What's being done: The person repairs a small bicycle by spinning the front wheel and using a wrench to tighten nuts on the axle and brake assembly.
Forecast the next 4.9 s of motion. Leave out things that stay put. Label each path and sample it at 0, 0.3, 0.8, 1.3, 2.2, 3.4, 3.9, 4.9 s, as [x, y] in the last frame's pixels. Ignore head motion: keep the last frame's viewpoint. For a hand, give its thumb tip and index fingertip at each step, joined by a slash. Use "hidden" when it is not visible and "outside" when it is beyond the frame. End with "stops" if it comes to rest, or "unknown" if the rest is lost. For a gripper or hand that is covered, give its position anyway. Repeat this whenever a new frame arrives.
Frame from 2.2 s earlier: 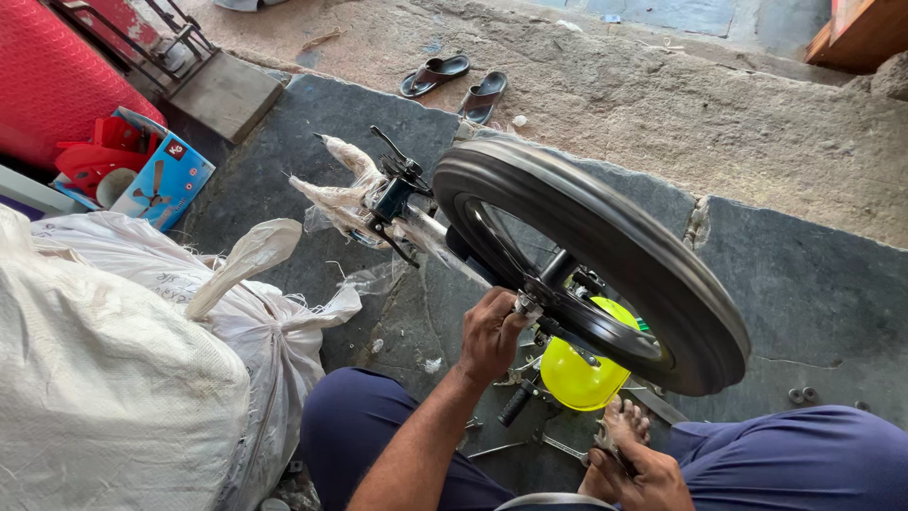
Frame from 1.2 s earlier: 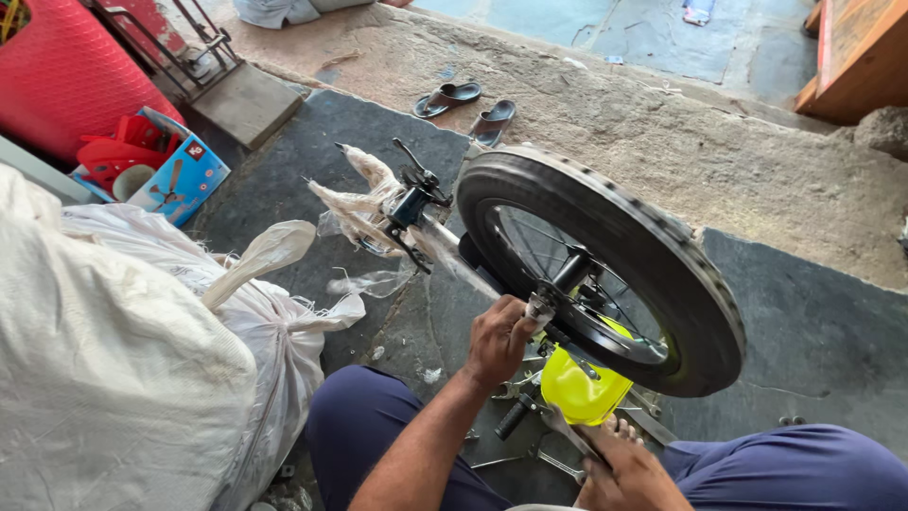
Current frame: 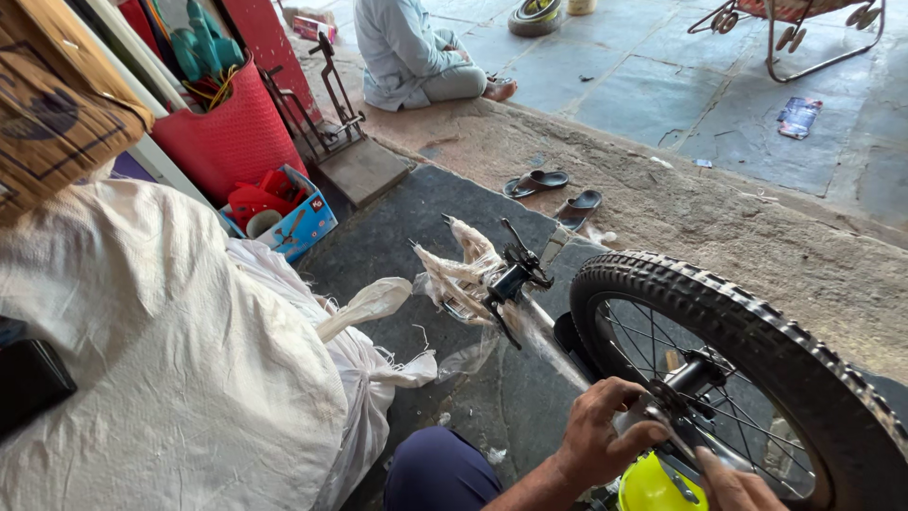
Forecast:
small bicycle with black tyre and yellow basket: [678, 383] [681, 386] [683, 385] [680, 374] [674, 378] [675, 372] [685, 373] [627, 366]
steel open-ended wrench: [681, 443] [685, 440] [687, 435] [691, 451] [671, 435] [663, 451] [678, 421] outside
left hand: [665, 430]/[648, 406] [669, 428]/[652, 406] [679, 421]/[658, 404] [670, 407]/[647, 386] [654, 415]/[647, 391] [653, 411]/[646, 387] [663, 407]/[655, 386] [609, 402]/[592, 376]
right hand: [700, 476]/[702, 443] [709, 466]/[713, 443] [695, 477]/[723, 475] [687, 496]/[721, 496] [674, 452]/[682, 449] [667, 473]/[668, 459] [684, 441]/[692, 434] outside

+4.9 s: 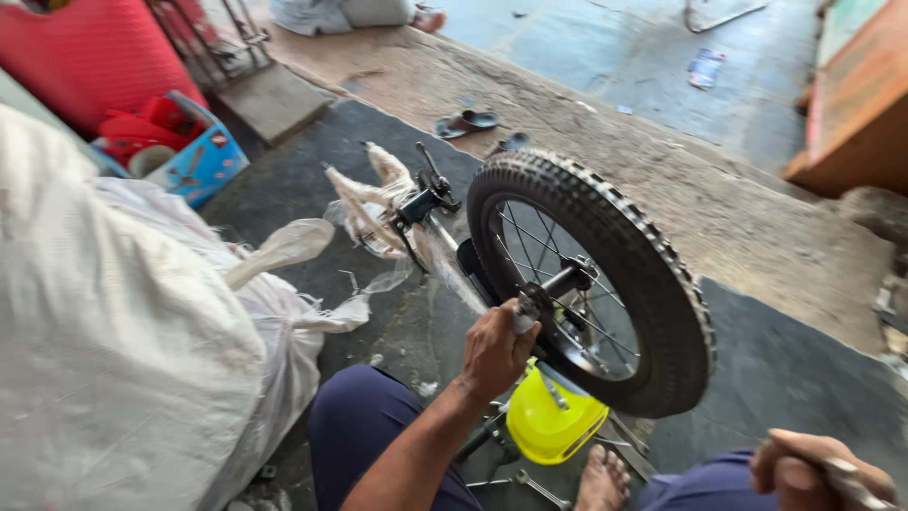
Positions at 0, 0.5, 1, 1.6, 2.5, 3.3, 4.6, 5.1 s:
small bicycle with black tyre and yellow basket: [550, 288] [436, 321] [423, 325] [406, 334] stops
steel open-ended wrench: [837, 478] [580, 326] [486, 335] [483, 332] stops
left hand: [534, 323]/[519, 301] [416, 358]/[404, 327] [378, 373]/[378, 294] [343, 436]/[340, 394] [353, 448]/[363, 422] [388, 450]/[367, 426] [396, 484]/[408, 435] [514, 504]/[456, 438]
right hand: [812, 455]/[773, 424] [563, 339]/[552, 330] [458, 371]/[459, 332] [457, 370]/[459, 332] [455, 371]/[457, 329] stops

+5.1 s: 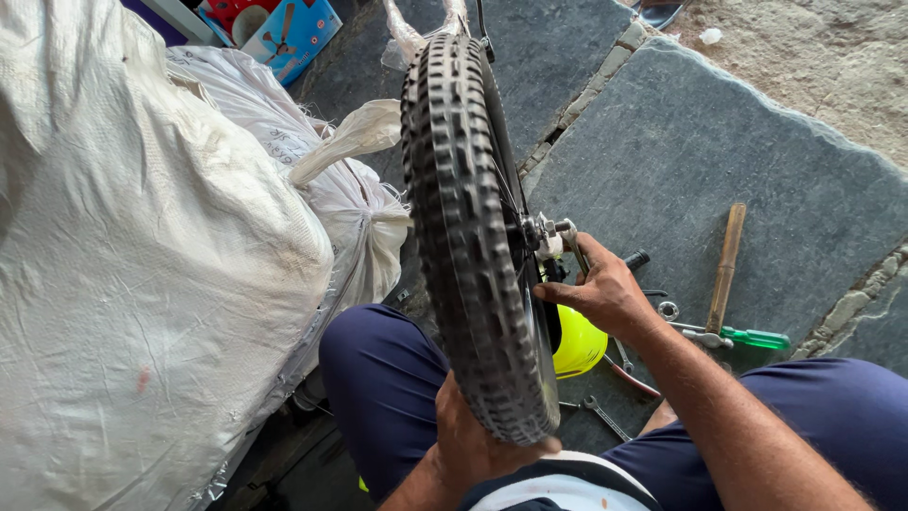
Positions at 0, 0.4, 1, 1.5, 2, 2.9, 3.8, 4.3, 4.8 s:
small bicycle with black tyre and yellow basket: [490, 238] [491, 239] [494, 237] [495, 244] [502, 239] [494, 230] [511, 226] [522, 226] [524, 232]
steel open-ended wrench: [577, 251] [578, 251] [578, 251] [579, 253] [575, 256] [592, 237] [588, 253] [577, 257] [578, 228]
left hand: [558, 449]/[514, 367] [549, 485]/[471, 358] [451, 386]/[460, 319] [542, 471]/[518, 382] [473, 385]/[480, 323] [521, 273]/[530, 280] [477, 246]/[523, 248] [508, 253]/[500, 257] [518, 262]/[494, 262]
right hand: [536, 291]/[554, 244] [537, 291]/[556, 243] [538, 293]/[556, 248] [540, 295]/[557, 250] [540, 291]/[555, 245] [592, 261]/[580, 238] [598, 283]/[595, 241] [574, 272]/[576, 268] [579, 210]/[573, 206]

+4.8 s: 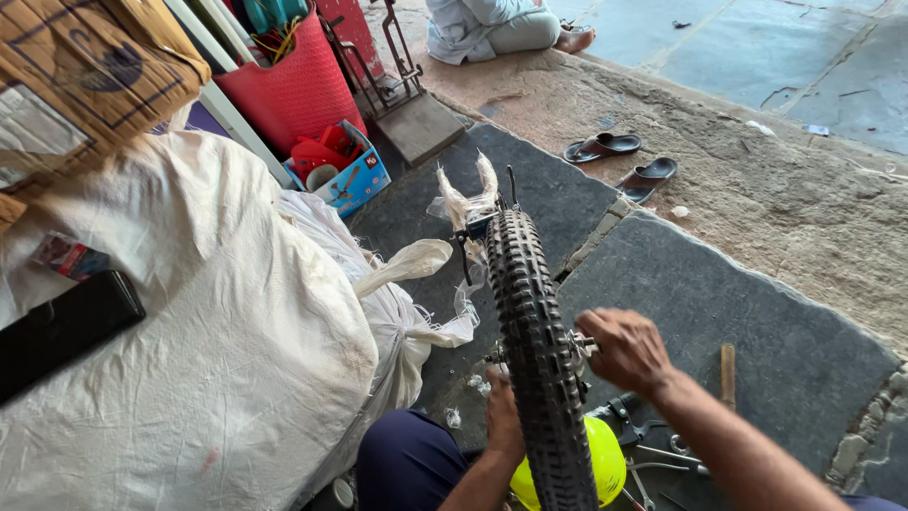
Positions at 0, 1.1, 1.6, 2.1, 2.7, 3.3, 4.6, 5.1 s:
small bicycle with black tyre and yellow basket: [536, 348] [528, 338] [531, 328] [538, 337] [538, 345] [516, 337] [519, 335] [511, 334]
steel open-ended wrench: [587, 345] [592, 350] [633, 366] hidden hidden hidden hidden hidden
left hand: [532, 375]/[508, 375] [534, 375]/[527, 372] [539, 382]/[503, 373] [552, 379]/[504, 371] [561, 379]/[504, 368] [461, 351]/[438, 323] [411, 298]/[450, 265] [460, 431]/[476, 418]
right hand: [588, 329]/[582, 325] [590, 382]/[591, 385] [613, 399]/[615, 397] [577, 383]/[586, 350] [596, 392]/[583, 386] [619, 373]/[629, 369] [551, 391]/[565, 346] [551, 391]/[565, 348]

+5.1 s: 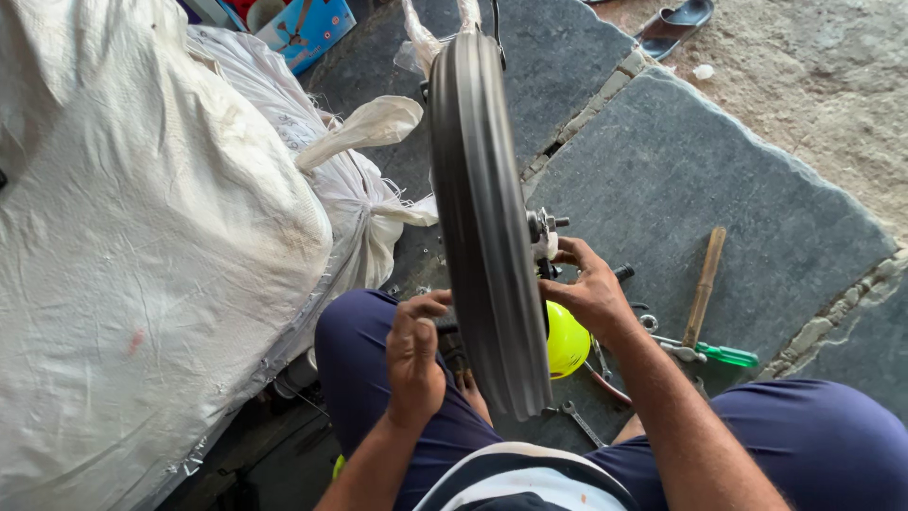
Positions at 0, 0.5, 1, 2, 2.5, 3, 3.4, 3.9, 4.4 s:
small bicycle with black tyre and yellow basket: [490, 229] [492, 234] [506, 245] [506, 245] [513, 247] [515, 237] stops
steel open-ended wrench: hidden hidden hidden [593, 386] [588, 263] [576, 255] [573, 247] [591, 250] [588, 255]
left hand: [426, 329]/[446, 316] [416, 277]/[412, 185] [458, 403]/[448, 335] [419, 278]/[422, 272] [468, 186]/[481, 184] [464, 183]/[483, 188] stops
right hand: [531, 289]/[551, 245] [529, 289]/[551, 246] [592, 267]/[600, 238] [619, 391]/[612, 362] [583, 293]/[585, 255] [579, 265]/[568, 257] [582, 260]/[569, 298] [587, 271]/[582, 257] [595, 283]/[599, 253]

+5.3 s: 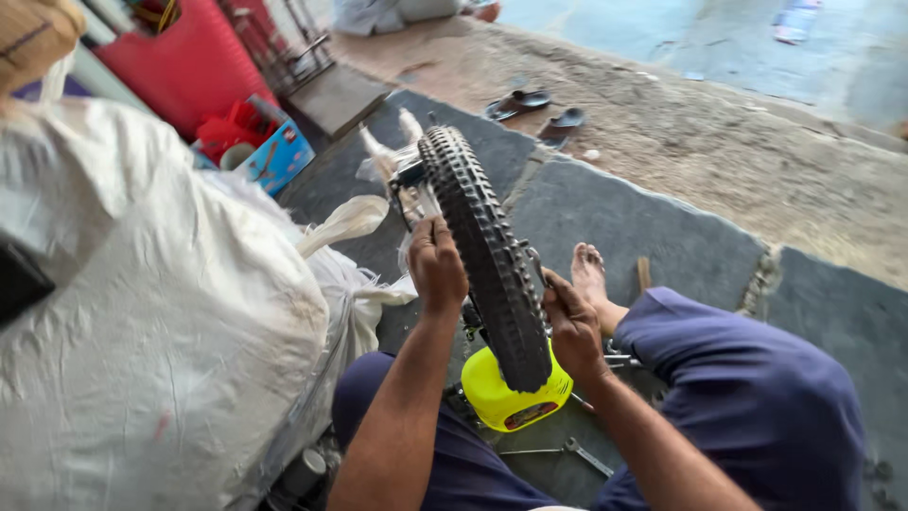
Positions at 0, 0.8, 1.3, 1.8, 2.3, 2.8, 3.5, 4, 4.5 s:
small bicycle with black tyre and yellow basket: [482, 263] [469, 259] [468, 262] [469, 261] [485, 272] [476, 274] [489, 257] [456, 270] [463, 270]
steel open-ended wrench: [539, 268] [518, 254] [517, 257] [544, 259] [575, 261] [567, 272] [530, 269] stops
left hand: [433, 224]/[445, 231] [431, 220]/[446, 232] [428, 225]/[442, 236] [415, 224]/[436, 245] [439, 272]/[440, 235] [422, 334]/[415, 317] [408, 218]/[436, 198] [408, 352]/[425, 337] [443, 369]/[452, 346]
right hand: [544, 296]/[538, 276] [520, 260]/[512, 240] [517, 258]/[519, 263] [527, 267]/[531, 298] [583, 280]/[588, 253] [532, 302]/[563, 311] [513, 313]/[529, 297] stops

